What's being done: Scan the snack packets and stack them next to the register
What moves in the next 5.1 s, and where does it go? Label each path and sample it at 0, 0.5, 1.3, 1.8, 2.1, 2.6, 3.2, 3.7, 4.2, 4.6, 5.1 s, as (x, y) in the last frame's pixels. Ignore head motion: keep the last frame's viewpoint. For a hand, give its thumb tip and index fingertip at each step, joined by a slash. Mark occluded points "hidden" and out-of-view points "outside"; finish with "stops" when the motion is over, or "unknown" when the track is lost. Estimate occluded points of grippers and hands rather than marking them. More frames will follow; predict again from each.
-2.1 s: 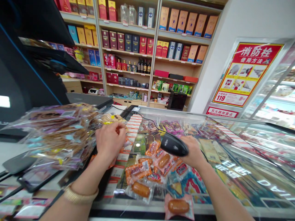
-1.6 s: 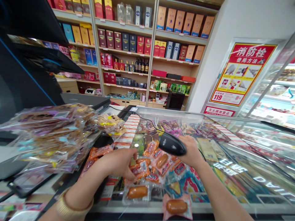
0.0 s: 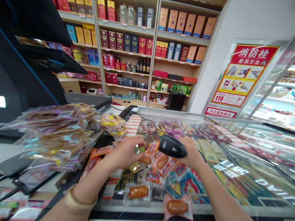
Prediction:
small wrapped sausage packet: (145, 160) (142, 146) (139, 142) (129, 144) (123, 145) (123, 145) (123, 145) (123, 145) (123, 145) (123, 145) hidden
clear wrapped sausage packet: (138, 192) (138, 192) (138, 192) (138, 192) (140, 192) (143, 139) (146, 140) (138, 140) (131, 141) (131, 141) hidden
orange printed sausage packet: (153, 148) (153, 148) (153, 148) (153, 148) (153, 148) (153, 148) (153, 148) (153, 148) (153, 148) (150, 147) (145, 139)
left hand: (141, 152)/(144, 149) (143, 148)/(146, 144) (140, 141)/(140, 140) (140, 162)/(141, 159) (133, 201)/(136, 189) (143, 143)/(142, 138) (137, 141)/(144, 142) (117, 130)/(122, 128) (151, 157)/(157, 148) (145, 151)/(150, 153) (141, 144)/(148, 138)

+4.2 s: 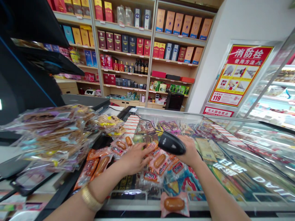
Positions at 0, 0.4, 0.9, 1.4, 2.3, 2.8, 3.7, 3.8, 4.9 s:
orange printed sausage packet: (151, 147) (148, 147) (142, 139) (127, 139) (128, 141) stops
orange-edged sausage packet: (159, 161) (159, 161) (159, 161) (159, 161) (157, 154) (141, 140) (112, 145) stops
clear printed sausage packet: (150, 176) (150, 176) (150, 176) (150, 176) (150, 176) (150, 176) (150, 176) (151, 176) (136, 183)
left hand: (149, 157)/(155, 148) (143, 151)/(148, 153) (138, 144)/(145, 138) (124, 132)/(124, 125) (155, 159)/(160, 156) (141, 138)/(141, 136) (146, 154)/(145, 155) (151, 183)/(152, 175) (141, 165)/(143, 165)

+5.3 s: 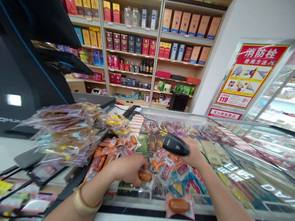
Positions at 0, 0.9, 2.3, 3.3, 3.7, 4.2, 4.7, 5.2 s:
black handheld barcode scanner: (176, 145) (177, 147) (180, 141) (184, 144) (183, 144) (185, 139) (183, 140) (175, 146)
clear printed sausage packet: (145, 176) hidden (127, 153) stops
pink-edged sausage packet: (179, 206) (179, 206) (180, 203) (151, 138) (150, 136) (135, 136) (130, 145) hidden
orange printed snack packet: hidden hidden (162, 154) (162, 154) (162, 154) (162, 154) (162, 153) (148, 140)
right hand: (174, 150)/(176, 146) (174, 151)/(174, 147) (179, 145)/(181, 144) (178, 151)/(177, 143) (178, 150)/(177, 145) (181, 144)/(182, 139) (180, 145)/(182, 142) (175, 151)/(176, 148)

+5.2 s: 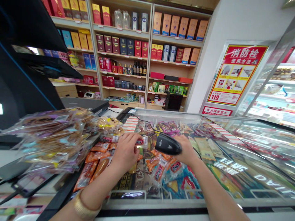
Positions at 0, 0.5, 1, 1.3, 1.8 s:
orange printed snack packet: (141, 141) (134, 150) (133, 149) hidden hidden
orange printed snack packet: (153, 162) (153, 162) (154, 160) (151, 154) (141, 140)
left hand: (133, 147)/(141, 141) (126, 141)/(130, 134) (153, 167)/(159, 159) (145, 159)/(151, 152) (135, 145)/(140, 139)

